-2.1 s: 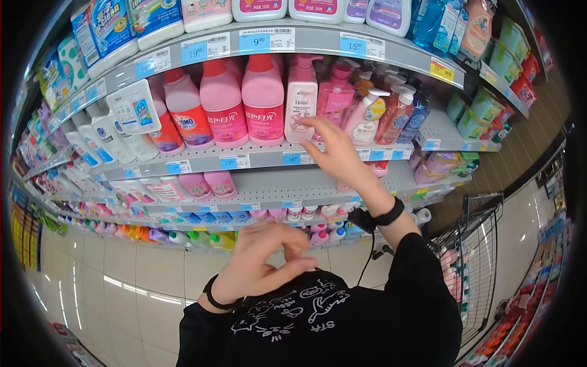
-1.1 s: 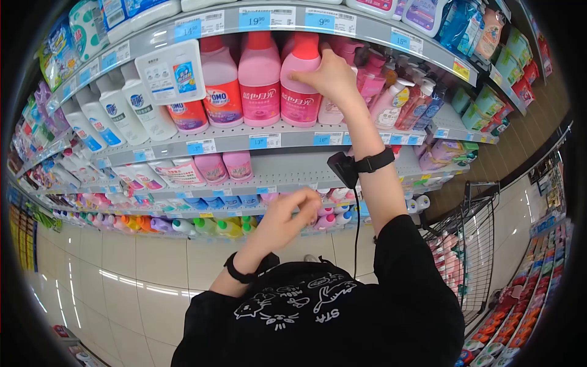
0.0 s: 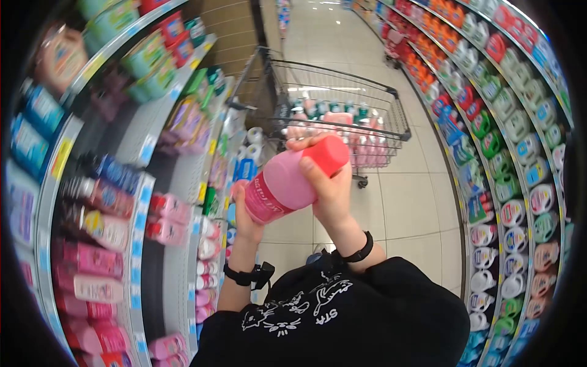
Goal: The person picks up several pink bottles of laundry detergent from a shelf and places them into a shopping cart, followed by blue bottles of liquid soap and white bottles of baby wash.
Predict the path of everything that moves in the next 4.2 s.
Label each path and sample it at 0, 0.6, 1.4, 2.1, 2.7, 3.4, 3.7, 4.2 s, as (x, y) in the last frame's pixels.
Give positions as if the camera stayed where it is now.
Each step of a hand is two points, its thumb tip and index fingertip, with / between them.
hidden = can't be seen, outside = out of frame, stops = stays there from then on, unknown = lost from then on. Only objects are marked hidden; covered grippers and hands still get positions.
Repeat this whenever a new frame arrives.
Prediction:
pink detergent bottle with red cap: (292, 181) (357, 162) (391, 126) (386, 138) (385, 130) stops
left hand: (237, 186)/(259, 176) (331, 130)/(336, 135) (326, 85)/(330, 90) (336, 110)/(336, 115) (328, 140)/(326, 146) (287, 342)/(281, 337) outside outside/(127, 366)
right hand: (299, 162)/(311, 140) (386, 153)/(385, 147) (395, 115)/(397, 114) (382, 115)/(384, 113) (380, 116)/(382, 119) (253, 233)/(244, 230) (196, 327)/(183, 323) (115, 348)/(98, 328)

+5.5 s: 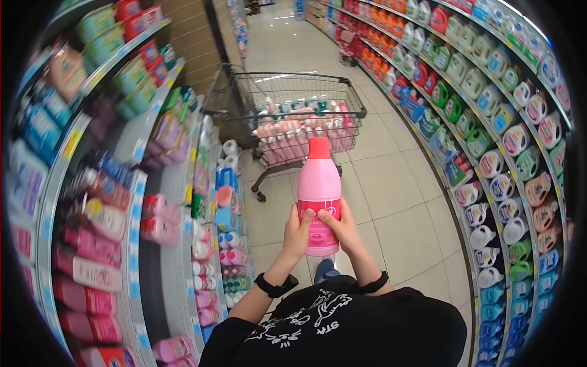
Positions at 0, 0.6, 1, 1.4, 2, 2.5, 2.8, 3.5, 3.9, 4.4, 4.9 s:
pink detergent bottle with red cap: (319, 197) (363, 120) (353, 91) (343, 100) (338, 114) (336, 112) hidden hidden hidden hidden hidden
left hand: (310, 209)/(308, 204) (305, 126)/(305, 123) (270, 105)/(268, 104) (278, 110)/(273, 109) (287, 111)/(280, 112) (292, 112)/(283, 110) (297, 111)/(283, 108) (297, 262)/(278, 280) (224, 320)/(207, 333) (113, 333)/(104, 343) (104, 323)/(99, 342)
right hand: (320, 211)/(326, 195) (362, 120)/(369, 122) (349, 89)/(358, 92) (338, 97)/(346, 99) (335, 111)/(341, 113) (337, 109)/(339, 108) (310, 94)/(308, 92) (265, 210)/(249, 210) (184, 275)/(165, 272) (110, 334)/(92, 317) (105, 329)/(97, 315)

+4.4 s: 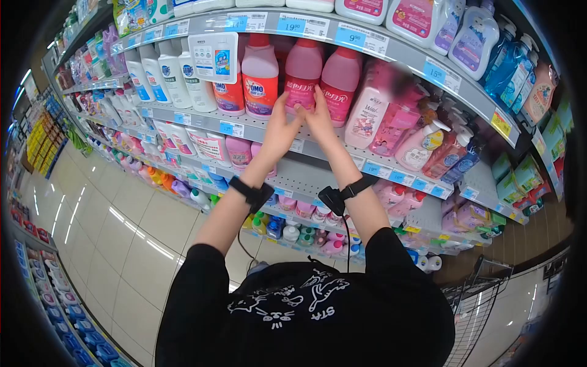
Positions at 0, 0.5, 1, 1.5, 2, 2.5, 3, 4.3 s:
pink detergent bottle with red cap: (302, 75) (303, 74) (305, 90) (369, 282) outside outside outside hidden
left hand: (299, 114)/(286, 93) (311, 105)/(286, 83) (288, 125)/(281, 106) (336, 291)/(353, 270) outside (438, 365)/(441, 361) (447, 323)/(451, 318) (393, 359)/(400, 347)
right hand: (296, 106)/(316, 87) (303, 100)/(318, 93) (293, 111)/(315, 100) (350, 287)/(362, 282) outside outside outside (444, 351)/(452, 348)

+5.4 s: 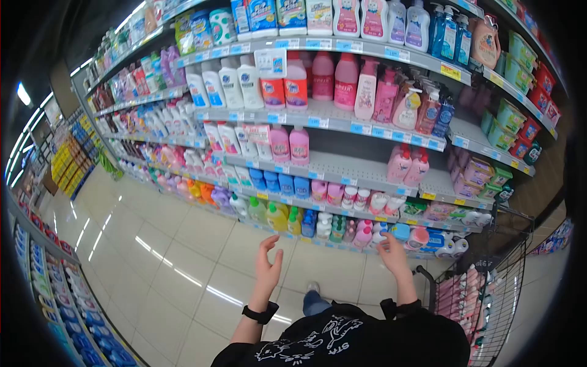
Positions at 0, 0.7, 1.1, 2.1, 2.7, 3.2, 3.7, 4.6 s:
pink detergent bottle with red cap: (322, 76) (322, 76) (323, 77) (342, 98) (400, 309) outside outside (466, 360)
left hand: (281, 251)/(277, 238) (320, 105)/(315, 96) (292, 112)/(296, 105) (299, 112)/(303, 106) (353, 301)/(398, 291) (390, 365)/outside (455, 365)/outside (480, 324)/(478, 320)
right hand: (378, 247)/(383, 235) (326, 90)/(344, 82) (309, 66)/(335, 57) (319, 96)/(361, 92) (383, 295)/(425, 324) outside (467, 365)/outside (479, 346)/(478, 349)

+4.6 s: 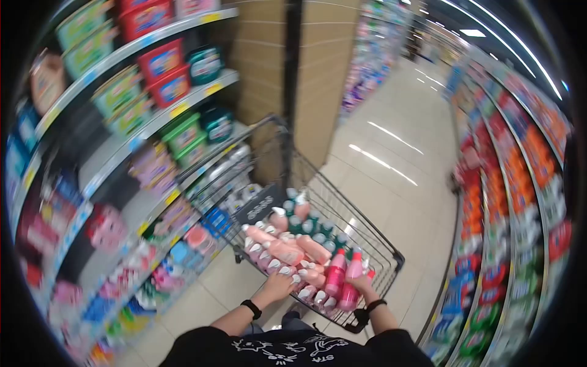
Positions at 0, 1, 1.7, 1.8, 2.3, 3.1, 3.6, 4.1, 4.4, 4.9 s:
pink detergent bottle with red cap: (32, 238) (32, 238) (32, 238) (32, 238) (31, 237) hidden (62, 306) (143, 365) outside (357, 349)
left hand: (296, 286)/(290, 283) (175, 355)/(175, 354) (49, 270)/(44, 265) (43, 260)/(37, 257) (36, 239)/(25, 241) unknown
right hand: (343, 281)/(353, 275) (243, 321)/(250, 307) (66, 286)/(60, 274) (58, 277)/(53, 266) (60, 276)/(58, 270) (47, 295)/(46, 280) (75, 334)/(68, 302) outside/(150, 365) outside (328, 348)/(356, 345)

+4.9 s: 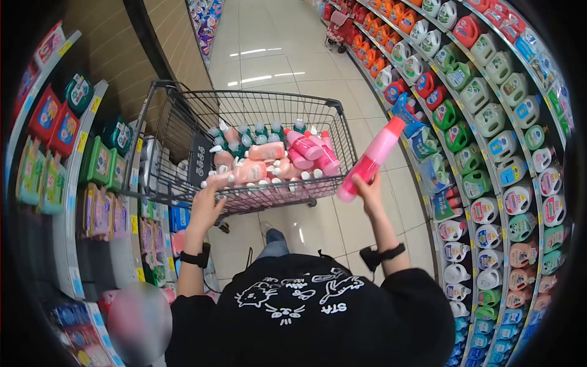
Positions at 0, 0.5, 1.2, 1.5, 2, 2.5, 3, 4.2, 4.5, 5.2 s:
pink detergent bottle with red cap: (371, 159) (328, 134) (330, 142) (330, 148) hidden hidden hidden hidden hidden hidden
left hand: (224, 200)/(217, 183) (210, 185)/(203, 175) (258, 199)/(237, 185) (292, 234)/(262, 225) (320, 338)/(294, 351) outside outside unknown
right hand: (353, 176)/(368, 161) (321, 149)/(340, 136) (323, 150)/(330, 158) (327, 154)/(332, 153) (317, 246)/(310, 235) (288, 355)/(277, 354) (217, 354)/(205, 349) unknown

